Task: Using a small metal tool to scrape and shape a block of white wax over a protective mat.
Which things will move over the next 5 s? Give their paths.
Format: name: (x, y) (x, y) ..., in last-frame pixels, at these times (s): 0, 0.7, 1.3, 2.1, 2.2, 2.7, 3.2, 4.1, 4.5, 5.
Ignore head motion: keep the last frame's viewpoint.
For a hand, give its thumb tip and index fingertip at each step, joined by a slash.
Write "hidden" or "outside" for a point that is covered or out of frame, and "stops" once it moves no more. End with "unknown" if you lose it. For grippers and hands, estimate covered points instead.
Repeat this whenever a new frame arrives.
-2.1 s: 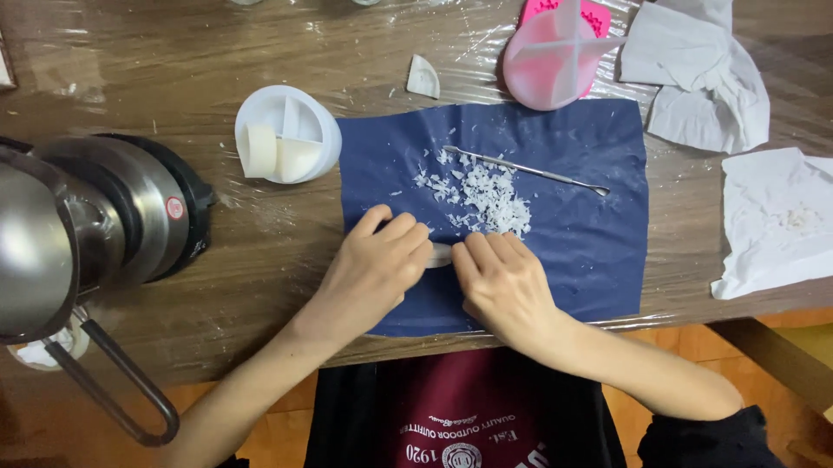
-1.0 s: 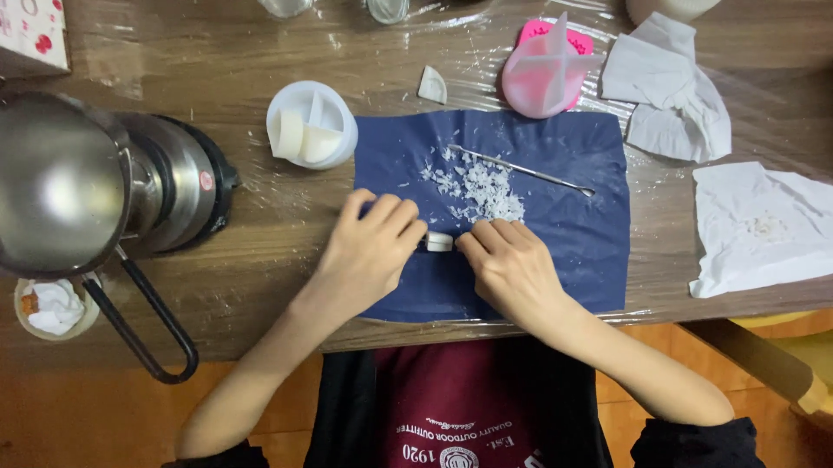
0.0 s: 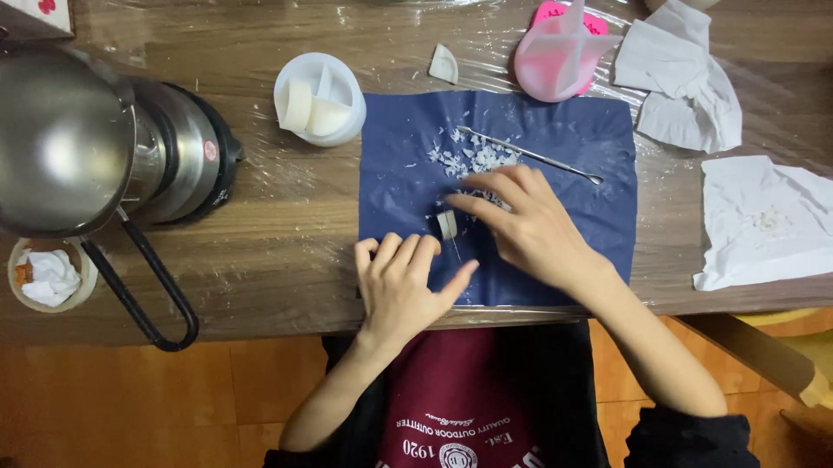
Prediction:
small white wax block: (446, 225) (463, 232) (466, 235) (458, 236) (460, 236) (461, 236) (468, 235) (461, 237) stops
left hand: (467, 261)/(435, 258) (443, 239)/(440, 247) (446, 236)/(441, 247) (448, 237)/(437, 248) (448, 238)/(437, 247) (450, 237)/(439, 247) (454, 240)/(442, 247) (414, 244)/(423, 253) (416, 246)/(427, 252) (417, 234)/(416, 246)
right hand: (486, 211)/(457, 204) (484, 215)/(489, 230) (498, 217)/(494, 228) (492, 236)/(487, 234) (491, 235)/(484, 230) (490, 232)/(487, 233) (495, 215)/(497, 232) (493, 218)/(493, 238) (492, 220)/(493, 234) (484, 222)/(490, 235)

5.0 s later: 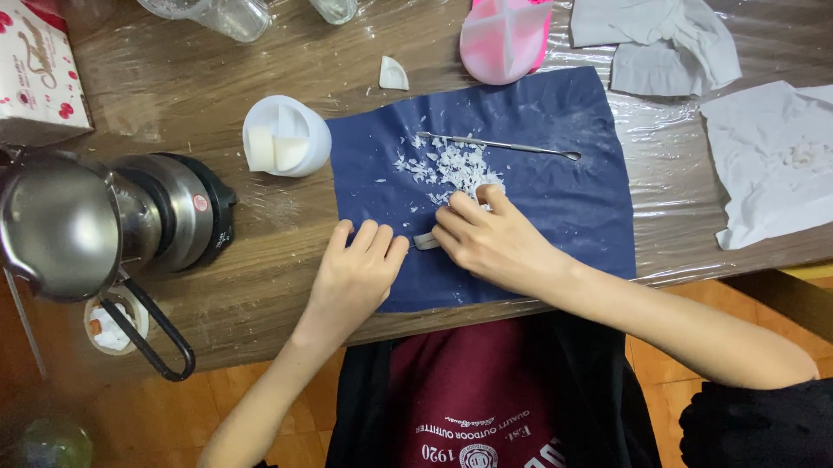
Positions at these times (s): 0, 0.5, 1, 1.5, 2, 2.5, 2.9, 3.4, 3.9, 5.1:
small white wax block: (426, 241) (427, 239) (428, 239) (428, 239) (428, 238) (429, 237) (429, 238) (431, 238) (426, 239) (430, 215)
thin metal razor blade: (426, 242) hidden hidden hidden hidden hidden hidden hidden hidden (410, 192)
left hand: (385, 244)/(388, 256) (386, 250)/(396, 256) (387, 254)/(396, 261) (389, 255)/(395, 262) (395, 250)/(397, 261) (389, 248)/(394, 261) (392, 245)/(396, 261) (386, 250)/(399, 257) (389, 245)/(404, 253) (436, 262)/(401, 201)
right hand: (444, 222)/(455, 234) (459, 234)/(454, 239) (459, 235)/(454, 237) (453, 223)/(459, 236) (440, 215)/(456, 231) (451, 215)/(455, 236) (453, 218)/(450, 231) (459, 219)/(450, 233) (461, 229)/(443, 232) (445, 224)/(460, 225)

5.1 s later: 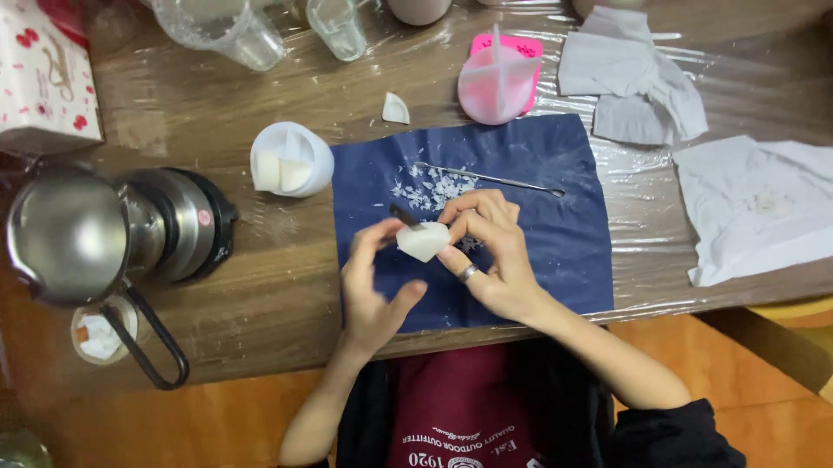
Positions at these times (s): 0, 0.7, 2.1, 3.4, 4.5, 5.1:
small white wax block: (423, 241) (398, 231) (411, 268) stops
thin metal razor blade: (406, 218) (400, 234) (411, 268) stops
left hand: (427, 285)/(397, 226) (374, 234)/(410, 200) (392, 269)/(390, 278) stops
right hand: (437, 249)/(450, 251) (465, 247)/(472, 249) (436, 250)/(438, 266) (462, 273)/(446, 261) (456, 278)/(442, 263) (458, 271)/(442, 262)

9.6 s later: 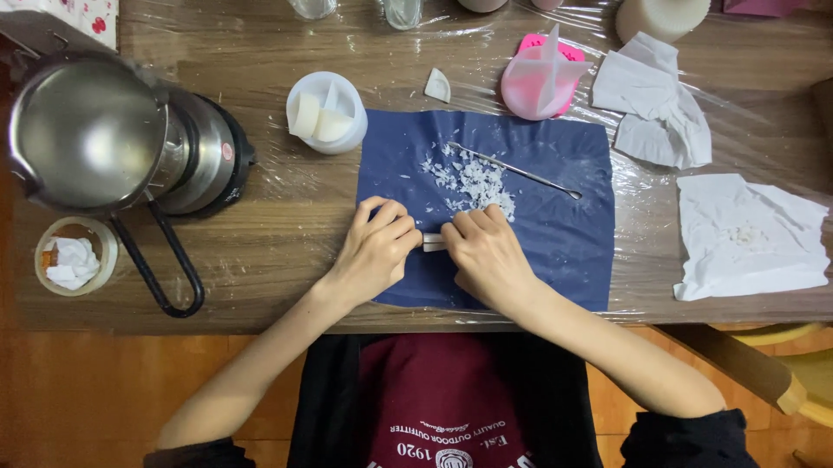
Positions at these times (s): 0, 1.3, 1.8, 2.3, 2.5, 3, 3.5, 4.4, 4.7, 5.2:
left hand: (412, 234)/(413, 244) (407, 234)/(411, 243) (404, 233)/(412, 244) (407, 228)/(414, 242) (406, 222)/(419, 240) (413, 222)/(419, 244) (409, 216)/(410, 249) (411, 231)/(406, 241) (408, 222)/(409, 243) (404, 234)/(410, 242)
right hand: (470, 264)/(458, 245) (470, 263)/(458, 244) (469, 265)/(452, 248) (471, 255)/(456, 249) (469, 252)/(459, 250) (471, 250)/(459, 251) (469, 257)/(455, 251) (468, 238)/(460, 244) (475, 250)/(458, 245) (471, 250)/(458, 241)

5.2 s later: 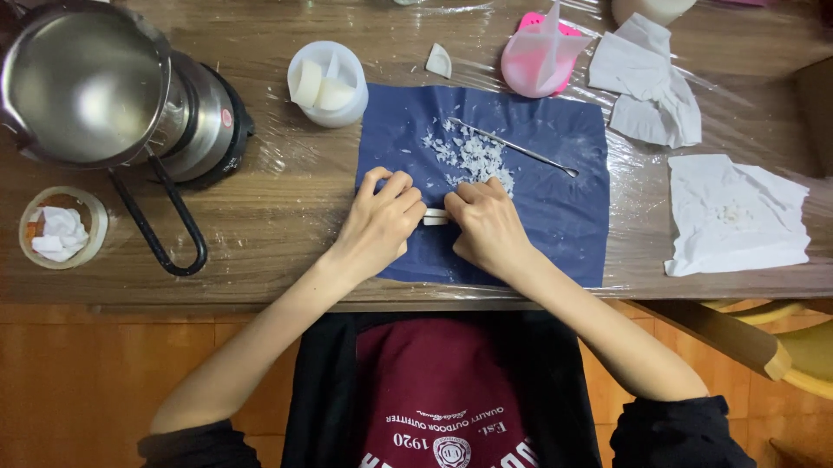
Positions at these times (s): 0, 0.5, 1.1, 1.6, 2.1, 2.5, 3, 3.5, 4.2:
small white wax block: (436, 217) (459, 199) (504, 160) (481, 156) (439, 215) (440, 217) (438, 219) (440, 209) (441, 223)
thin metal razor blade: (436, 217) (452, 205) (463, 183) (477, 157) (439, 215) (440, 218) (438, 220) (444, 208) (441, 223)
left hand: (406, 208)/(412, 217) (415, 219)/(414, 180) (515, 189)/(497, 137) (485, 179)/(463, 139) (416, 212)/(420, 209) (420, 209)/(420, 218) (422, 210)/(418, 221) (423, 225)/(418, 231) (411, 207)/(425, 205)
right hand: (470, 229)/(459, 218) (502, 224)/(488, 215) (528, 152)/(511, 156) (503, 160)/(500, 153) (471, 208)/(466, 219) (484, 215)/(466, 221) (479, 216)/(474, 219) (465, 211)/(461, 214) (463, 233)/(466, 238)

